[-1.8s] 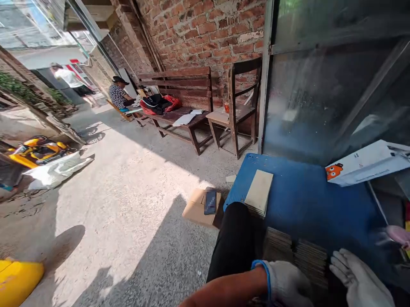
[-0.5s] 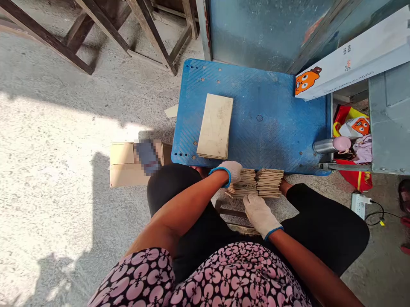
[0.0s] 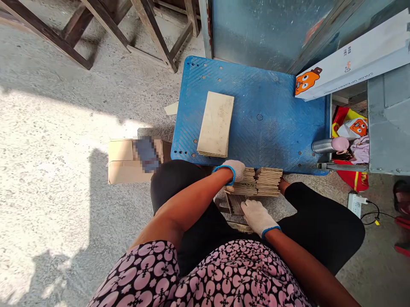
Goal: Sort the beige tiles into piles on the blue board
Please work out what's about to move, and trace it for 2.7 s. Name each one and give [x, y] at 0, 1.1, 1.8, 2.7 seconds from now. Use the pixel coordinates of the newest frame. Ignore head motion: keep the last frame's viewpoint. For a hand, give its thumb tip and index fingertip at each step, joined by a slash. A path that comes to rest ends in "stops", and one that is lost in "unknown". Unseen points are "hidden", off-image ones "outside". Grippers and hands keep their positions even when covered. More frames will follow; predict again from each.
narrow beige tile: [241, 194] [265, 174] [258, 152] [252, 133]
left hand: [241, 177]/[240, 174] [262, 171]/[260, 175] [253, 145]/[247, 152] [245, 195]/[248, 190]
right hand: [246, 214]/[243, 210] [289, 161]/[288, 165] [247, 161]/[271, 143] [240, 139]/[263, 126]

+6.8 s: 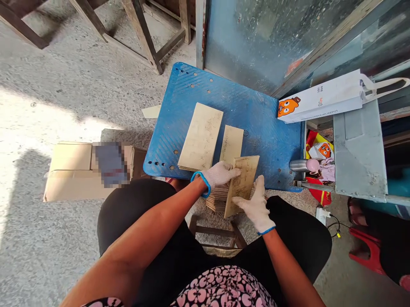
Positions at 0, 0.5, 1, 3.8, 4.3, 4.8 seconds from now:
narrow beige tile: [242, 185] [241, 170] [232, 148] stops
narrow beige tile: hidden hidden hidden [220, 212] [236, 206] [245, 183]
left hand: [243, 173]/[234, 181] [239, 163]/[231, 174] [229, 211]/[229, 202] [214, 206]/[218, 200] [233, 205]/[229, 206] [240, 181]/[237, 185]
right hand: [236, 196]/[261, 176] [232, 175]/[252, 160] [224, 149]/[244, 144] [227, 219]/[226, 221] [255, 195]/[251, 194] [234, 196]/[259, 176]

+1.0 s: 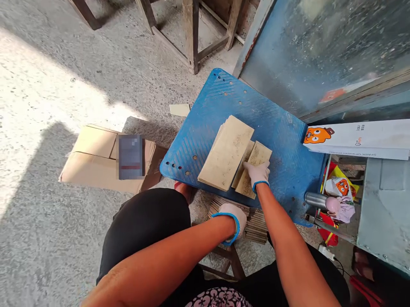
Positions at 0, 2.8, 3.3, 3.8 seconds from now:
narrow beige tile: hidden [227, 233] [250, 235] [262, 211]
left hand: [240, 238]/[239, 226] [224, 227]/[228, 220] [246, 232]/[240, 233] [259, 209]/[254, 212]
right hand: [243, 165]/[264, 163] [232, 242]/[230, 243] [273, 229]/[267, 226] [248, 222]/[276, 205]

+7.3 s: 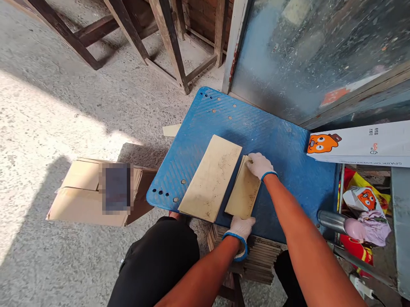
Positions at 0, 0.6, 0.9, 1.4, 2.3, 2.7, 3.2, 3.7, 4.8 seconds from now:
narrow beige tile: [244, 188] [244, 188] [244, 189] [246, 191] [246, 196] stops
narrow beige tile: hidden hidden hidden hidden hidden hidden hidden [240, 284] [253, 223]
left hand: [256, 221]/[253, 219] [261, 222]/[253, 220] [259, 225]/[252, 220] [254, 230]/[250, 221] [234, 268]/[242, 249] [229, 268]/[237, 249] [222, 270]/[229, 258] unknown
right hand: [247, 163]/[247, 160] [248, 162]/[248, 161] [248, 162]/[247, 159] [266, 210]/[262, 207] [235, 287]/[232, 267] [230, 287]/[229, 276] [229, 283]/[225, 274] [265, 283]/[257, 276] [238, 228]/[266, 207]

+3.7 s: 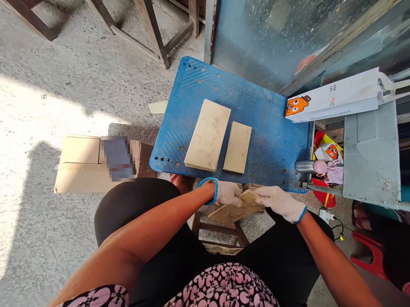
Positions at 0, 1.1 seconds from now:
narrow beige tile: [238, 206] [243, 168]
right hand: [255, 200]/[249, 200] [232, 174]/[253, 159]

